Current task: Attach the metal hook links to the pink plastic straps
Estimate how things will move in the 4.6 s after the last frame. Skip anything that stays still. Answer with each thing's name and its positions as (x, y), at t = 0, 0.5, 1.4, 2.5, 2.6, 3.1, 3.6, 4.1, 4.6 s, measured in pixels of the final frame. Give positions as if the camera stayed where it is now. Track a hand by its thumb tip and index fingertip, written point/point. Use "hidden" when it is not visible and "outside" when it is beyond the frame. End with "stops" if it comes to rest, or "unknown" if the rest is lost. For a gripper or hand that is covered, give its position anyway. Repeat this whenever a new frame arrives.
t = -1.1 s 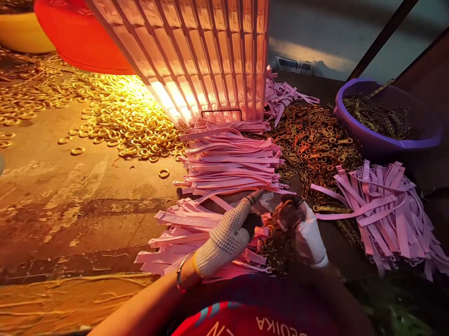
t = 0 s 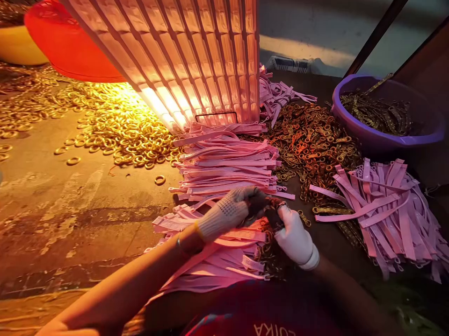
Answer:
pink plastic strap: hidden hidden (203, 213) (211, 205) (211, 205) (216, 207) (226, 227) hidden hidden
brass hook link: (272, 202) (284, 196) (258, 212) (259, 206) (260, 206) (264, 215) (273, 229) hidden hidden
brass hook link: hidden hidden hidden hidden hidden hidden hidden (299, 217) (263, 230)
right hand: (273, 219)/(268, 218) (285, 211)/(277, 203) (269, 226)/(254, 208) (263, 214)/(260, 205) (266, 218)/(259, 203) (269, 228)/(268, 227) (283, 237)/(281, 229) (303, 228)/(298, 225) (260, 246)/(254, 226)

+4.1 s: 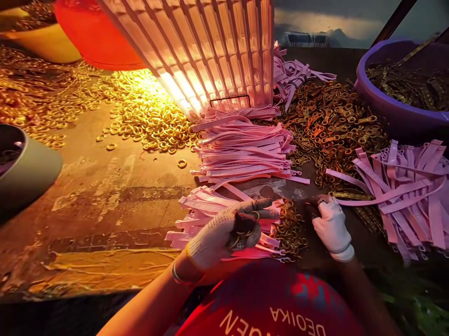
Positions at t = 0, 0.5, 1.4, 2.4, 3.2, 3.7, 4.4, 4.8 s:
pink plastic strap: hidden hidden (238, 155) (247, 176) (243, 180) (236, 205) hidden hidden
brass hook link: (314, 201) (278, 208) (291, 193) (278, 205) (268, 209) (282, 207) hidden hidden
brass hook link: hidden hidden hidden hidden hidden hidden (334, 185) (300, 209)
left hand: (260, 218)/(274, 202) (275, 214)/(274, 207) (277, 163)/(284, 160) (280, 206)/(266, 215) (264, 218)/(265, 226) (239, 216)/(235, 216) (261, 209)/(269, 200) (275, 217)/(280, 207)
right hand: (317, 211)/(312, 208) (276, 223)/(269, 205) (290, 205)/(287, 211) (287, 210)/(284, 217) (280, 223)/(276, 216) (278, 229)/(279, 226) (334, 198)/(331, 194) (311, 217)/(305, 200)

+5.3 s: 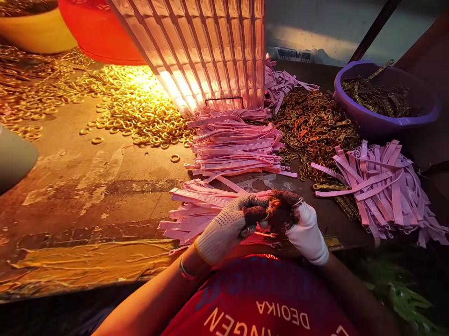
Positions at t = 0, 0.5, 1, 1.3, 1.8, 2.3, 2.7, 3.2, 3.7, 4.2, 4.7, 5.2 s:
pink plastic strap: hidden hidden hidden hidden hidden hidden (240, 155) (240, 151) (246, 167) (240, 169) (239, 173) hidden
brass hook link: (274, 204) (272, 202) (270, 198) (269, 200) (271, 196) (281, 184) (282, 188) (276, 173) (267, 189) (261, 197) (271, 198) hidden
left hand: (270, 207)/(274, 207) (264, 205)/(264, 193) (263, 199)/(264, 196) (267, 199)/(264, 191) (269, 201)/(271, 188) (279, 179)/(277, 184) (277, 160)/(276, 161) (269, 165)/(267, 173) (262, 187)/(253, 202) (257, 202)/(258, 209) (254, 211)/(257, 217) (217, 198)/(221, 192)
right hand: (275, 214)/(275, 196) (272, 211)/(273, 195) (276, 198)/(278, 193) (275, 207)/(271, 193) (269, 214)/(266, 211) (278, 202)/(276, 204) (287, 205)/(276, 187) (279, 191)/(271, 180) (277, 194)/(272, 199) (274, 209)/(266, 202) (267, 217)/(271, 216) (296, 188)/(292, 183)

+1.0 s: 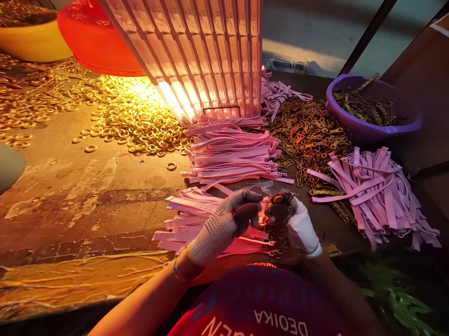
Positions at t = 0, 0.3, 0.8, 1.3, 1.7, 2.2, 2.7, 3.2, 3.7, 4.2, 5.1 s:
pink plastic strap: hidden hidden hidden hidden (238, 163) (238, 159) (244, 176) (238, 177) (237, 180) hidden hidden
brass hook link: (268, 205) (267, 208) (269, 203) (278, 191) (279, 194) (273, 180) (265, 196) (259, 204) (269, 205) hidden hidden
left hand: (261, 207)/(262, 204) (265, 207)/(262, 198) (267, 209)/(269, 195) (276, 187)/(274, 191) (273, 167)/(273, 168) (266, 173)/(264, 181) (259, 195)/(251, 210) (255, 209)/(256, 217) (252, 219)/(255, 225) (214, 207)/(218, 200) (255, 212)/(257, 199)
right hand: (274, 205)/(275, 201) (273, 214)/(269, 200) (267, 222)/(264, 219) (276, 209)/(274, 211) (284, 212)/(273, 194) (277, 198)/(268, 187) (274, 201)/(270, 206) (271, 216)/(264, 210) (265, 224)/(269, 223) (293, 195)/(289, 189) (276, 207)/(269, 197)

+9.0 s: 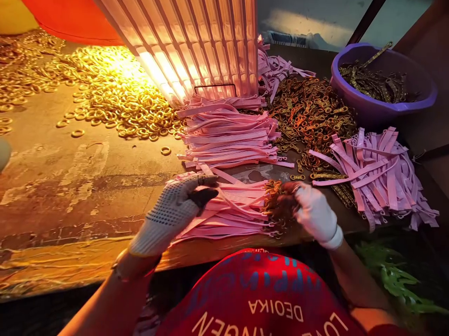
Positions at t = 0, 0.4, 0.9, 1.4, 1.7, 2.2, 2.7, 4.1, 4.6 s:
pink plastic strap: hidden hidden hidden hidden hidden hidden hidden (222, 175) (235, 184)
brass hook link: hidden (299, 175) (263, 198) (265, 204) (268, 203) (274, 178) (276, 180) (269, 189) (276, 195)
left hand: (219, 186)/(222, 182) (231, 183)/(246, 182) (255, 209)/(252, 167) (262, 209)/(264, 185) (263, 208)/(261, 181) (265, 157)/(268, 158) unknown
right hand: (287, 200)/(281, 191) (303, 186)/(297, 184) (257, 211)/(252, 194) (266, 226)/(256, 202) (268, 215)/(263, 211) (273, 187)/(269, 188) (277, 189)/(269, 178) (268, 207)/(268, 208) (293, 184)/(291, 178)

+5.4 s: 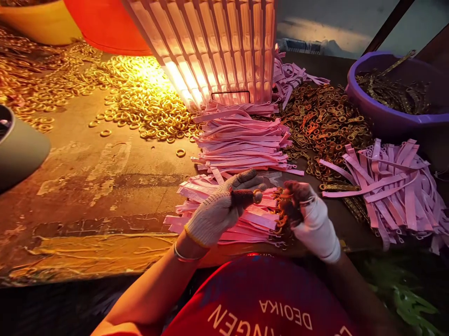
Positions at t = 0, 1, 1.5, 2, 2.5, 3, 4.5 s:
pink plastic strap: hidden hidden hidden hidden (232, 155) (232, 164) (232, 177)
brass hook link: (288, 196) (264, 211) (271, 192) (299, 179) (291, 182) (270, 183) (272, 197)
left hand: (256, 193)/(255, 174) (256, 185)/(255, 178) (267, 187)/(268, 183) (287, 170)/(289, 165) (274, 161)/(275, 162) (263, 179)/(257, 191) (259, 207)/(260, 213)
right hand: (288, 204)/(286, 184) (263, 213)/(269, 215) (270, 209)/(270, 204) (297, 188)/(292, 182) (295, 196)/(285, 181) (276, 197)/(268, 186) (273, 211)/(273, 210)

